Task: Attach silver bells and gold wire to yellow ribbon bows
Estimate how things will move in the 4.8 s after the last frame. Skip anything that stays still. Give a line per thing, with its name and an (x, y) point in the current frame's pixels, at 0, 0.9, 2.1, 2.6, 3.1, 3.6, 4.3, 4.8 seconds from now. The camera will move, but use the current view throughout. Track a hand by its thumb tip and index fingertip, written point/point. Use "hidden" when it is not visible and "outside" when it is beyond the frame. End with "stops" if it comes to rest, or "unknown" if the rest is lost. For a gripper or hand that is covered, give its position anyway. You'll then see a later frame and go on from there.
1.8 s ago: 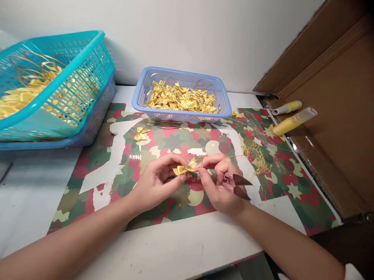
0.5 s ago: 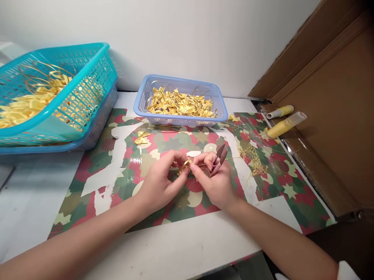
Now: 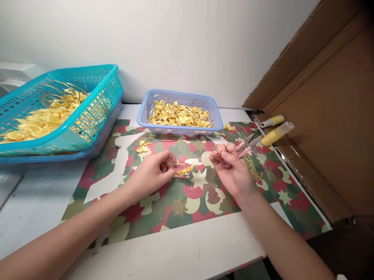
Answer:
yellow ribbon bow with silver bell and gold wire: (186, 171) (183, 176) (197, 175) (182, 181) (192, 181) (183, 182) (178, 178) (178, 178)
pink thread snips: (247, 145) (230, 146) (236, 156) stops
left hand: (173, 170)/(175, 168) (186, 149)/(179, 166) (200, 172)/(203, 172) (194, 168)/(194, 174) (198, 182)/(201, 185) (187, 186)/(193, 184) (187, 177)/(189, 180) (183, 179)/(184, 183)
right hand: (221, 153)/(233, 157) (223, 144)/(230, 155) (204, 169)/(202, 176) (229, 149)/(228, 156) (199, 176)/(193, 179) (207, 171)/(209, 179) (193, 176)/(190, 181) (192, 175)/(189, 180)

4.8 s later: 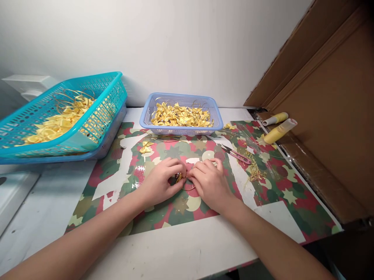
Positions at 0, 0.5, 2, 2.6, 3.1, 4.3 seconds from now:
yellow ribbon bow with silver bell and gold wire: (179, 177) (178, 177) (180, 180) (177, 178) (186, 177) (180, 185)
left hand: (183, 177)/(184, 181) (183, 177)/(185, 180) (185, 181)/(186, 184) (187, 176)/(188, 180) (188, 169)/(194, 161) (189, 172)/(185, 181)
right hand: (192, 174)/(190, 179) (196, 173)/(195, 179) (193, 181)/(198, 191) (190, 174)/(194, 184) (199, 169)/(199, 179) (188, 185)/(194, 188)

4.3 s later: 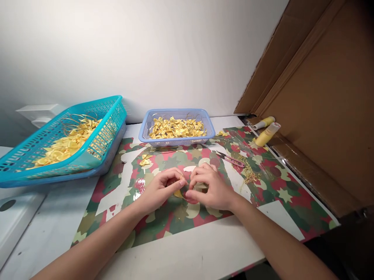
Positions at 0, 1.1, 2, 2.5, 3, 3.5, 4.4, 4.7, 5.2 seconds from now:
yellow ribbon bow with silver bell and gold wire: (178, 193) (182, 194) (178, 195) (182, 201) (186, 196) (184, 191) (186, 191) (187, 188) (186, 187)
left hand: (186, 179)/(184, 188) (185, 181)/(183, 196) (182, 180)/(178, 196) (189, 187)/(184, 198) (186, 182)/(185, 193) (184, 182)/(184, 192) (186, 183)/(187, 189) (186, 184)/(188, 186) (182, 182)/(181, 188)
right hand: (186, 192)/(192, 194) (192, 175)/(192, 181) (185, 185)/(186, 188) (187, 183)/(191, 192) (196, 174)/(199, 189) (209, 186)/(227, 198) (188, 185)/(189, 189) (192, 183)/(191, 187) (193, 184)/(193, 189)

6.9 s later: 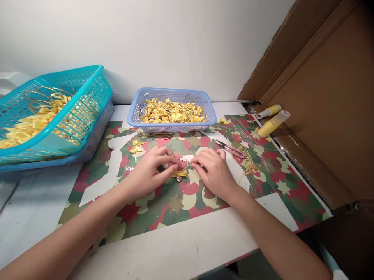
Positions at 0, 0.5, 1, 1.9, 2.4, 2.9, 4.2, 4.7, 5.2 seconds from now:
left hand: (181, 164)/(183, 168) (187, 166)/(182, 161) (184, 161)/(181, 159) (181, 163)/(181, 162) (179, 164)/(179, 162) (175, 166)/(178, 165) (181, 169)/(182, 165) (180, 171)/(182, 165) (178, 174)/(180, 168)
right hand: (193, 163)/(191, 168) (193, 159)/(191, 165) (192, 158)/(191, 164) (192, 158)/(191, 163) (191, 160)/(190, 165) (182, 167)/(181, 172) (194, 153)/(192, 157) stops

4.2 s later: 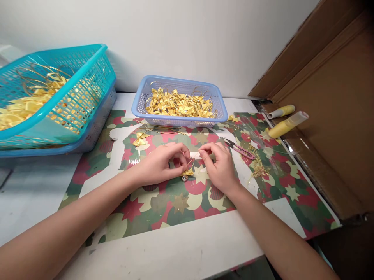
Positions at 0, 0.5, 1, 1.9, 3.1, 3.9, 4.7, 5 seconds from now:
pink thread snips: (240, 150) (240, 150) (240, 150) (240, 150) (251, 134) (209, 171) (208, 170) (222, 153)
left hand: (188, 167)/(189, 162) (186, 169)/(189, 163) (185, 172)/(187, 166) (185, 175)/(186, 172) (191, 177)/(194, 172) (192, 177)/(198, 167) (193, 178)/(198, 168) (190, 165)/(194, 160)
right hand: (202, 150)/(199, 155) (201, 151)/(198, 156) (200, 150)/(198, 155) (201, 148)/(200, 153) (251, 140)/(252, 139) (208, 170)/(214, 179) (203, 169)/(210, 179) (219, 151)/(219, 159)

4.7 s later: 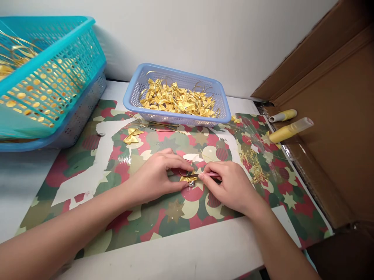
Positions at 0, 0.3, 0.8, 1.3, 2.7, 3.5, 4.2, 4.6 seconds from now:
yellow ribbon bow with silver bell and gold wire: (189, 179) (189, 180) (186, 184) (194, 168) (193, 176) (195, 181) (200, 170) (203, 174)
pink thread snips: (207, 176) (224, 157) (228, 148) stops
left hand: (190, 183)/(195, 172) (188, 169)/(192, 163) (189, 172)/(171, 187) (188, 167)/(179, 184) (186, 174)/(174, 191) (187, 176)/(173, 196) (188, 173)/(178, 193) (188, 175)/(173, 197)
right hand: (201, 173)/(208, 184) (220, 155)/(219, 164) (193, 168)/(199, 171) (204, 169)/(205, 173) (202, 181)/(198, 189) (200, 184)/(206, 192) (205, 170)/(208, 184) (210, 172)/(213, 184)

